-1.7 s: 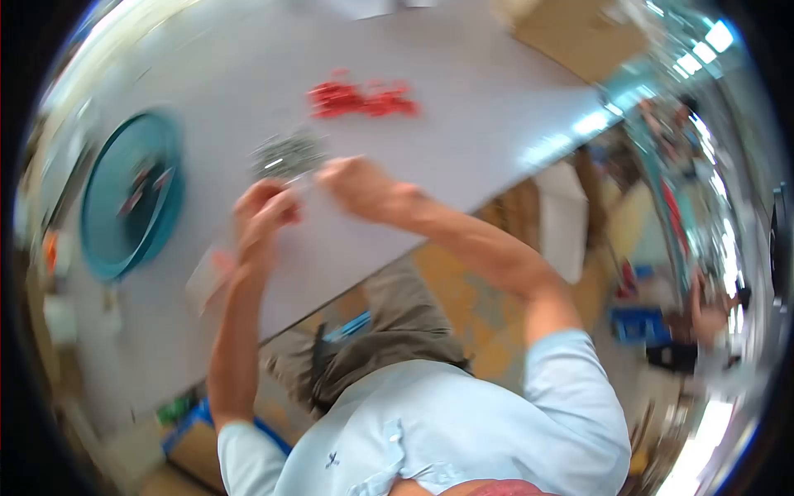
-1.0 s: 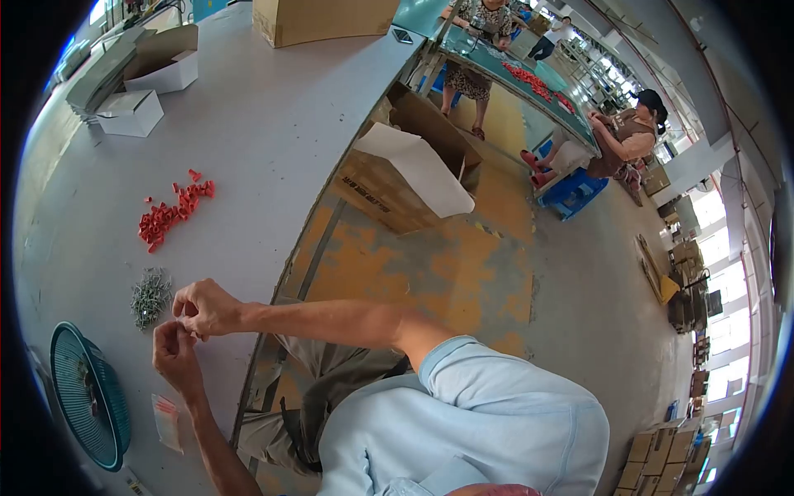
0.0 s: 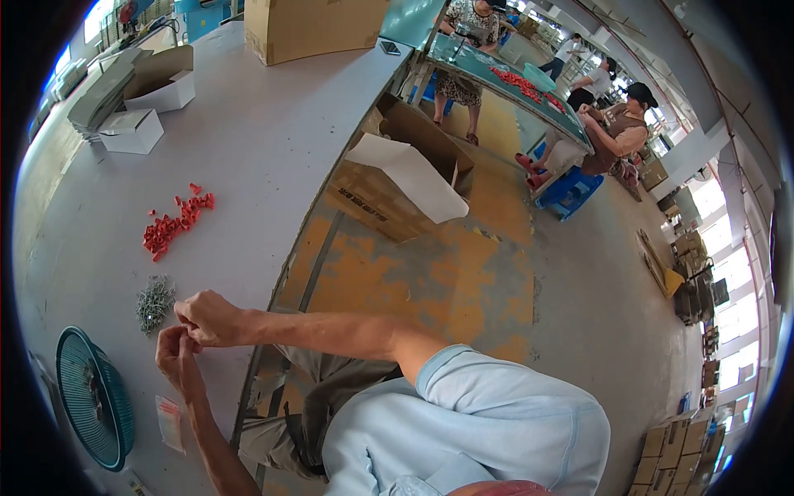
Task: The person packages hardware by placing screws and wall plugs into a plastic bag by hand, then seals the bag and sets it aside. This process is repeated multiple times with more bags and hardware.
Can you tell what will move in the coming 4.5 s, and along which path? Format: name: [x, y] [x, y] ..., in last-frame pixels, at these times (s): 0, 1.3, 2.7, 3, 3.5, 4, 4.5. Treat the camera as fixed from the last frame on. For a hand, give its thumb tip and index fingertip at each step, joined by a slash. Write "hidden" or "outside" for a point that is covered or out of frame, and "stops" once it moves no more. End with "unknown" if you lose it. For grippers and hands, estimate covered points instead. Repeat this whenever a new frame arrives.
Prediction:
red wall plugs: hidden [207, 200] [176, 312] [178, 325] stops
right hand: [192, 330]/[192, 322] [212, 207]/[218, 195] [180, 313]/[174, 309] [184, 325]/[174, 322] [198, 326]/[191, 325] [196, 319]/[197, 314] [184, 324]/[183, 314]

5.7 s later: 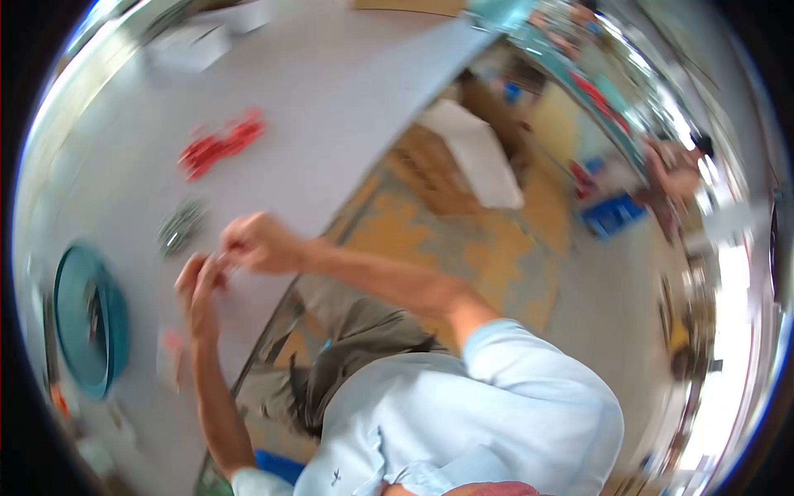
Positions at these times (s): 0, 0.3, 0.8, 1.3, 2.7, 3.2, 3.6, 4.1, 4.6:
small clear zip bag: [218, 263] [226, 259] [228, 265] [222, 263] [146, 219] [98, 332] stops
small clear zip bag: hidden hidden hidden hidden hidden hidden hidden [174, 335] [169, 307]
red wall plugs: hidden hidden hidden hidden [145, 225] [100, 334] stops
left hand: [213, 258]/[220, 262] [231, 260]/[231, 252] [233, 261]/[231, 259] [217, 263]/[216, 261] [235, 273]/[231, 282] [222, 338]/[216, 347] [184, 366]/[171, 357] [185, 363]/[170, 349] [184, 360]/[162, 352]
right hand: [233, 256]/[232, 252] [245, 253]/[244, 251] [248, 256]/[245, 252] [240, 250]/[241, 246] [125, 245]/[120, 246] [175, 305]/[170, 301] [165, 328]/[166, 321] [164, 328]/[165, 319] [172, 293]/[169, 284]

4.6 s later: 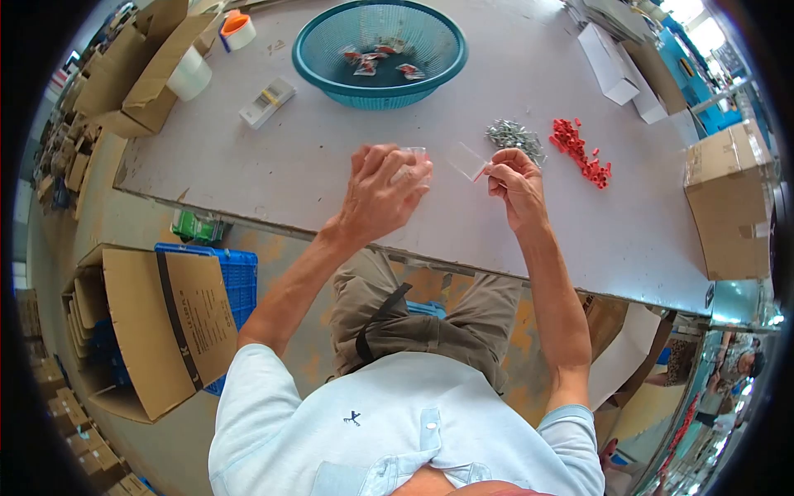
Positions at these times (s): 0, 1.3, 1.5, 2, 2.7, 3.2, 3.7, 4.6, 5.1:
small clear zip bag: [469, 162] [397, 134] [403, 157] [523, 196] [549, 202] [542, 184] [539, 189] [531, 186] [549, 187]
small clear zip bag: [466, 160] [448, 147] [435, 140] stops
left hand: [425, 193]/[436, 168] [388, 136]/[390, 134] [395, 151]/[395, 149] [517, 189]/[516, 189] [544, 193]/[538, 194] [534, 185]/[528, 188] [536, 191]/[533, 190] [528, 183]/[528, 182] [544, 193]/[541, 191]
right hand: [488, 165]/[493, 159] [457, 146]/[454, 150] [466, 137]/[474, 128] [539, 196]/[536, 192] [561, 208]/[564, 210] [554, 190]/[549, 193] [550, 193]/[545, 191] [542, 186]/[535, 184] [563, 217]/[556, 215]

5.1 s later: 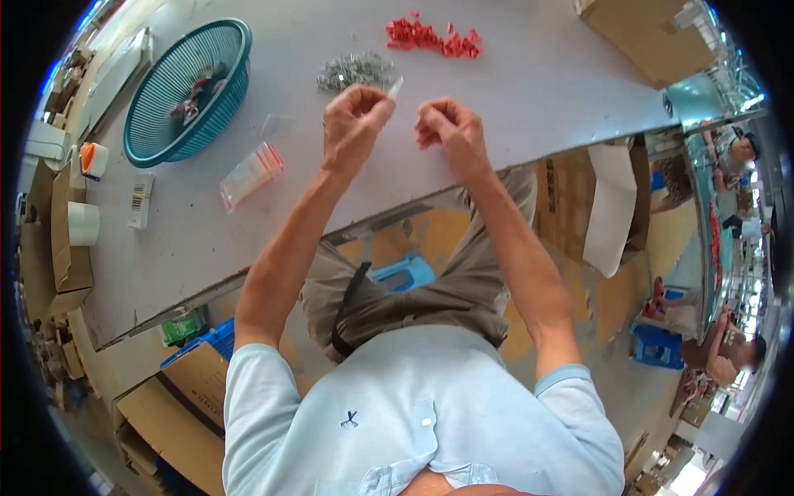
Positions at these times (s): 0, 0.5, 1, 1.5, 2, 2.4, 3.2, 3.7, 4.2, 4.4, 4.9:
small clear zip bag: [393, 91] [395, 93] [391, 94] [384, 94] [368, 98] [365, 98] [362, 89] [356, 100] [364, 97] [353, 93] [374, 98]
left hand: [390, 100]/[388, 100] [385, 101]/[386, 101] [383, 100]/[383, 103] [381, 102]/[379, 100] [368, 107]/[366, 106] [364, 105]/[363, 104] [360, 98]/[358, 101] [349, 97]/[346, 97] [361, 95]/[358, 97] [342, 97]/[344, 94] [365, 96]/[366, 97]
right hand: [429, 108]/[421, 111] [404, 136]/[400, 139] [381, 159]/[384, 172] [423, 241]/[415, 217] [415, 209]/[423, 198] [435, 207]/[435, 196] [408, 147]/[407, 146] [353, 89]/[354, 90] [367, 87]/[362, 92] [361, 93]/[373, 96] [382, 106]/[388, 104]

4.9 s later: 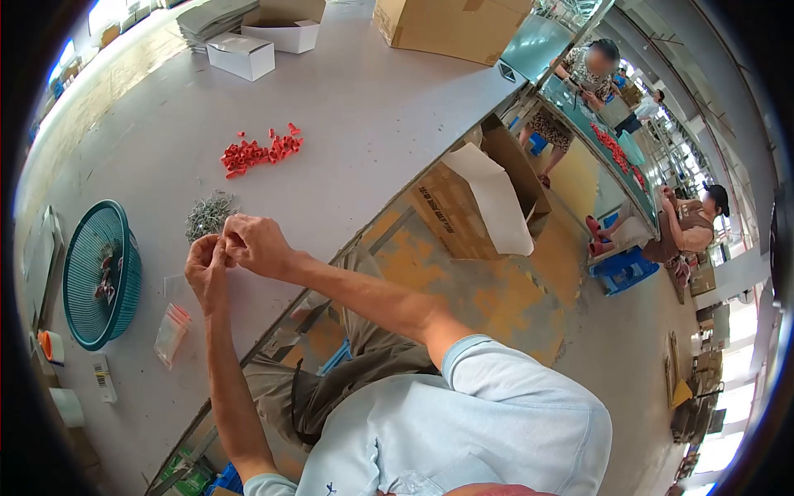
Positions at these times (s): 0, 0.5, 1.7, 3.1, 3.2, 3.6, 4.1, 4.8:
small clear zip bag: [225, 238] [205, 237] [218, 236] [217, 233] [216, 233] [216, 234] [220, 235] [223, 238]
small silver screw: hidden hidden [231, 210] [231, 215] [228, 222] [223, 243] [225, 240] hidden
left hand: [220, 238]/[220, 238] [201, 241]/[202, 241] [212, 246]/[211, 245] [211, 241]/[208, 241] [212, 240]/[209, 239] [212, 244]/[209, 242] [220, 245]/[217, 241] [220, 246]/[217, 245]
right hand: [232, 243]/[235, 239] [247, 216]/[247, 219] [241, 210]/[237, 201] [238, 215]/[238, 219] [234, 223]/[234, 226] [226, 243]/[227, 245] [226, 237]/[228, 239] [227, 244]/[231, 226]

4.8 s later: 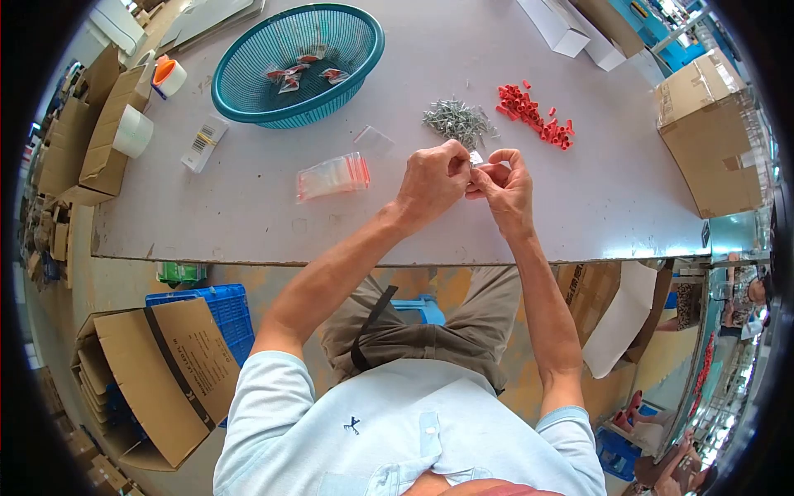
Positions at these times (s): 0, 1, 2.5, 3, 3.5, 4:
small clear zip bag: [475, 160] [466, 162] [479, 180] [488, 180] [497, 194] [494, 191]
left hand: [467, 162]/[464, 159] [465, 161]/[463, 162] [477, 175]/[477, 175] [477, 176]/[478, 173] [488, 189]/[489, 187] [484, 186]/[484, 183]
right hand: [474, 168]/[488, 157] [483, 173]/[482, 171] [498, 186]/[495, 185] [607, 230]/[611, 223] [595, 296]/[589, 294] [538, 335]/[533, 333]

